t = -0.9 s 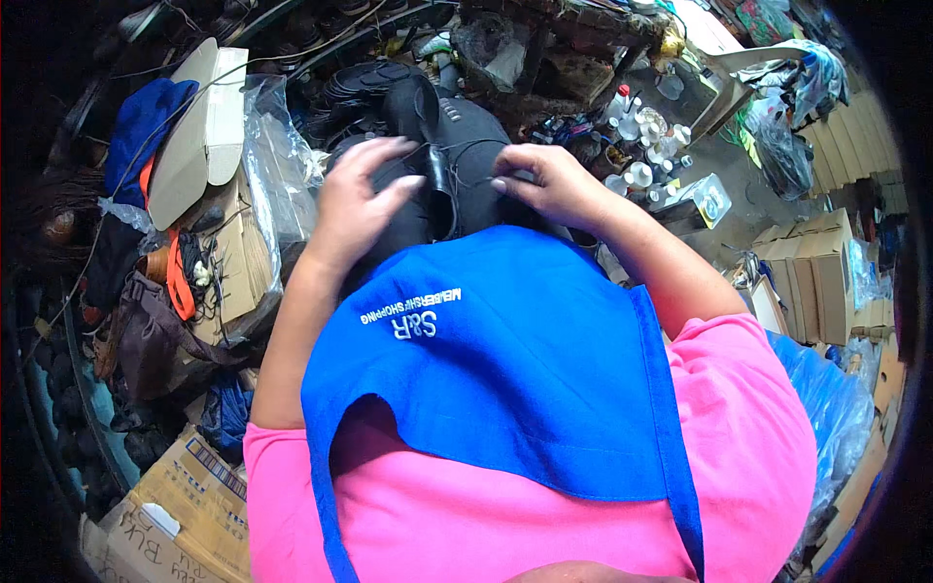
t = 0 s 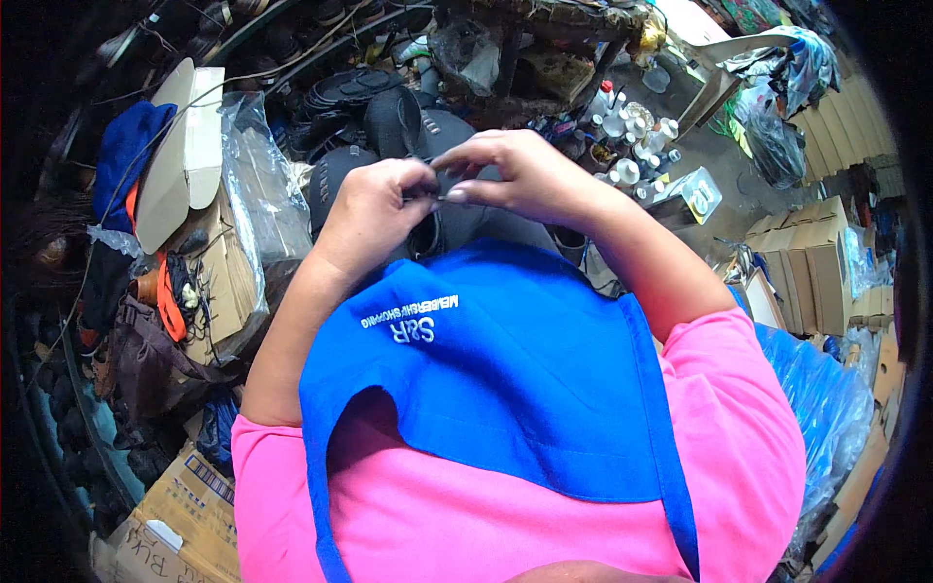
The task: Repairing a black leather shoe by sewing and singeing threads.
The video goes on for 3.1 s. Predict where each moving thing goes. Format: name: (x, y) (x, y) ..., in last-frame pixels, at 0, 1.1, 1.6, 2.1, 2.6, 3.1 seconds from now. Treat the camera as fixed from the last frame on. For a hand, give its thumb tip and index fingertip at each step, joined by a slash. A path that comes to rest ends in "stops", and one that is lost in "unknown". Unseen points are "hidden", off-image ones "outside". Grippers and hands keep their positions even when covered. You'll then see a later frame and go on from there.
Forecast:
sewing needle with black thread: (442, 198) (418, 120) (438, 149) (427, 154) (426, 153) hidden
left hand: (430, 205)/(429, 185) (391, 145)/(395, 121) (399, 152)/(409, 139) (397, 153)/(411, 144) stops
right hand: (463, 189)/(449, 162) (424, 123)/(429, 118) (452, 148)/(446, 142) (442, 158)/(436, 150) (439, 156)/(434, 151) (438, 156)/(445, 158)

